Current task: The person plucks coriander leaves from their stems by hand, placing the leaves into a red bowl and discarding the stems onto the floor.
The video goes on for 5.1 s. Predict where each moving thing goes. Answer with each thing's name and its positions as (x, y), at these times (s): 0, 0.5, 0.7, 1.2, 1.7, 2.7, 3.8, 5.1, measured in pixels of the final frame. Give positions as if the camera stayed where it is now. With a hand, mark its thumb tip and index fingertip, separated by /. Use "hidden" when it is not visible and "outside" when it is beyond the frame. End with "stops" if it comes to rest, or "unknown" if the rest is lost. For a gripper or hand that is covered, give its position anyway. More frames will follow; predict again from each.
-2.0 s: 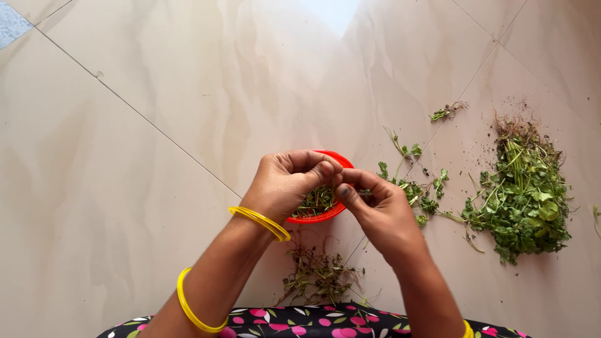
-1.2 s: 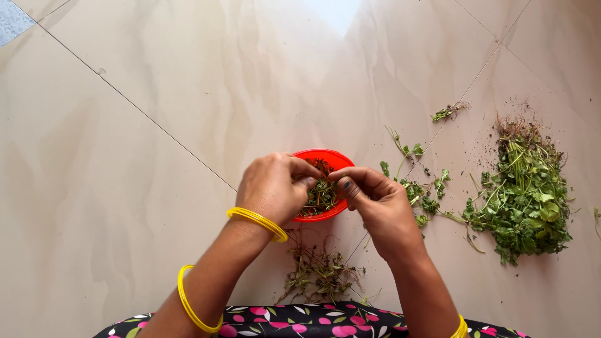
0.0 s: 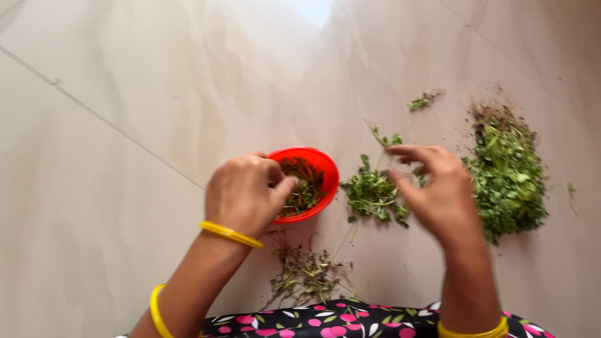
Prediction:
coriander sprig: hidden hidden hidden (379, 182) (403, 175) (351, 202) (345, 197) (335, 186)
left hand: (294, 181)/(279, 181) (298, 165)/(287, 168) (312, 171)/(302, 171) (374, 239)/(378, 189) (368, 246)/(367, 197) (353, 190)/(366, 193) (329, 204)/(336, 215) (334, 163)/(350, 179)
right hand: (389, 174)/(391, 149) (404, 177)/(392, 157) (387, 178)/(384, 171) (395, 185)/(392, 174) (435, 173)/(437, 162) (367, 204)/(362, 190) (357, 199)/(352, 195) (335, 188)/(327, 169)

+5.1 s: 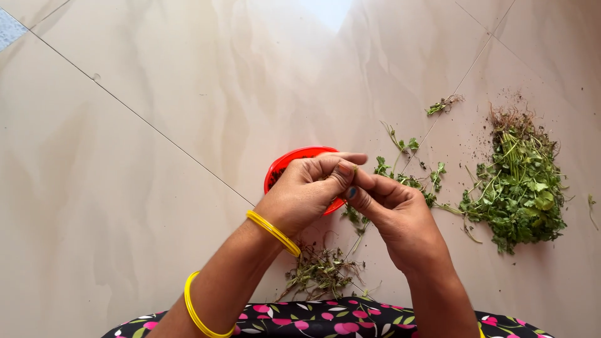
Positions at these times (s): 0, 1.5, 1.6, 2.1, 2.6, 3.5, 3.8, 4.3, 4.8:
coriander sprig: (353, 188) (356, 178) (351, 184) (329, 180) (329, 178) hidden hidden hidden hidden
left hand: (353, 164)/(368, 180) (359, 181)/(366, 184) (343, 189)/(351, 190) (324, 163)/(331, 176) (326, 157)/(335, 169) (328, 215)/(316, 169) (314, 224)/(314, 193) (346, 216)/(318, 203) (369, 216)/(357, 201)
right hand: (352, 190)/(344, 170) (366, 171)/(359, 167) (360, 177)/(352, 176) (346, 185)/(338, 171) (331, 186)/(326, 177) (425, 175)/(427, 160) (422, 199)/(415, 190) (414, 190)/(425, 200) (426, 185)/(419, 183)

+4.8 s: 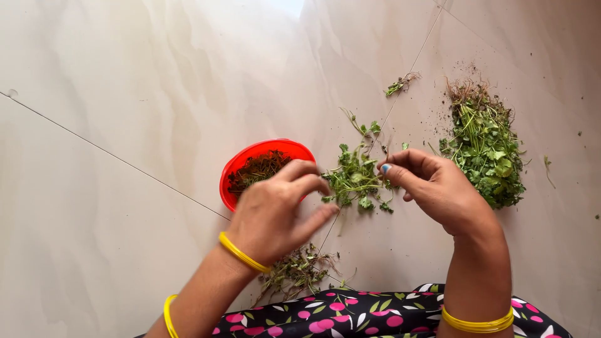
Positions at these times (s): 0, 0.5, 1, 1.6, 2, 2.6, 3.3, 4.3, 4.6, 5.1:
coriander sprig: (368, 176) (378, 174) (384, 168) (392, 193) (350, 210) (328, 184) (319, 194) (276, 195) (295, 195) (296, 195)
left hand: (333, 209)/(321, 196) (370, 256)/(380, 200) (368, 243)/(363, 199) (350, 266)/(361, 232) (306, 197)/(311, 200) (325, 189)/(333, 202) (308, 206)/(317, 222) (287, 165)/(288, 180) (300, 167)/(309, 176) (292, 184)/(298, 200)
right hand: (389, 171)/(383, 169) (393, 170)/(385, 160) (415, 153)/(414, 145) (419, 181)/(412, 171) (368, 196)/(359, 187) (342, 178)/(337, 171) (329, 190)/(326, 189) (340, 191)/(339, 165) (307, 189)/(289, 181) (303, 207)/(292, 205)

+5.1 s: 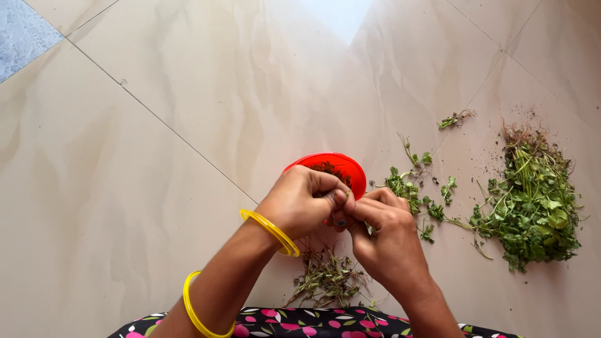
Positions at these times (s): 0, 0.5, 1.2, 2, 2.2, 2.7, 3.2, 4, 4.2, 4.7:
coriander sprig: (344, 207) (369, 198) (368, 192) (362, 200) (352, 211) (330, 183) (325, 187) (324, 180) (314, 174) (336, 185)
left hand: (341, 196)/(345, 212) (314, 180)/(324, 175) (356, 184)/(353, 179) (354, 208)/(361, 217) (339, 221)/(350, 220) (323, 156)/(329, 163) (328, 157)/(336, 159) (319, 177)/(330, 164) (313, 159)/(320, 149) (335, 166)/(344, 168)
right hand: (348, 219)/(338, 215) (373, 204)/(362, 202) (392, 182)/(380, 179) (369, 192)/(358, 200) (363, 213)/(357, 224) (347, 195)/(342, 181) (328, 207)/(325, 195) (337, 219)/(335, 211) (327, 252)/(320, 246) (344, 203)/(343, 185)

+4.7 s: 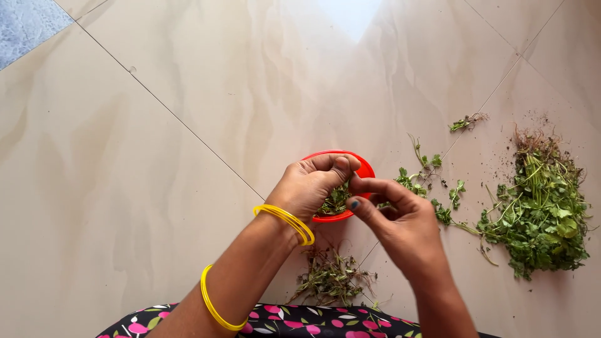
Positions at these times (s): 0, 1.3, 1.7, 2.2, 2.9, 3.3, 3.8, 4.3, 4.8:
coriander sprig: hidden hidden hidden (425, 196) (487, 193) (441, 194) (404, 209) (376, 201) (390, 187)
left hand: (346, 163)/(355, 166) (326, 165)/(316, 183) (345, 169)/(332, 177) (409, 259)/(428, 210) (398, 255)/(404, 204) (385, 182)/(385, 179) (409, 204)/(406, 193) (376, 179)/(379, 183) (385, 182)/(391, 184)
right hand: (353, 202)/(352, 183) (445, 189)/(447, 171) (424, 171)/(415, 160) (439, 197)/(435, 186) (532, 197)/(529, 179) (462, 196)/(453, 181) (416, 209)/(411, 199) (396, 258)/(398, 248) (384, 210)/(378, 188)

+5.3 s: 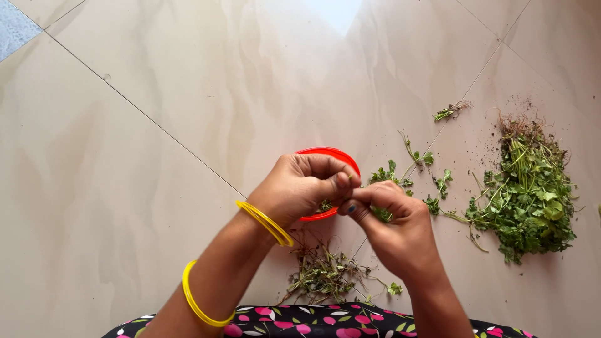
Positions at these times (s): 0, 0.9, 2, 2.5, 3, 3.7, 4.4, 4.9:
red plastic bowl: (317, 184) (317, 184) (317, 184) (317, 184) (317, 184) (317, 184) (317, 184) (300, 184)
coriander sprig: (352, 191) (360, 186) (338, 177) (333, 199) (351, 187) hidden hidden hidden
coriander sprig: hidden hidden hidden hidden hidden hidden (386, 200) (397, 182)
left hand: (352, 175)/(354, 181) (357, 180)/(377, 180) (334, 158)/(345, 165) (340, 159)/(351, 167) (300, 173)/(312, 166) (303, 190)/(304, 192) (318, 200)/(300, 198) (325, 200)/(314, 187)
right hand: (346, 205)/(343, 196) (369, 185)/(359, 180) (338, 188)/(333, 170) (339, 190)/(333, 177) (357, 177)/(349, 172) (446, 175)/(446, 157) (399, 197)/(404, 193) (421, 189)/(426, 186)

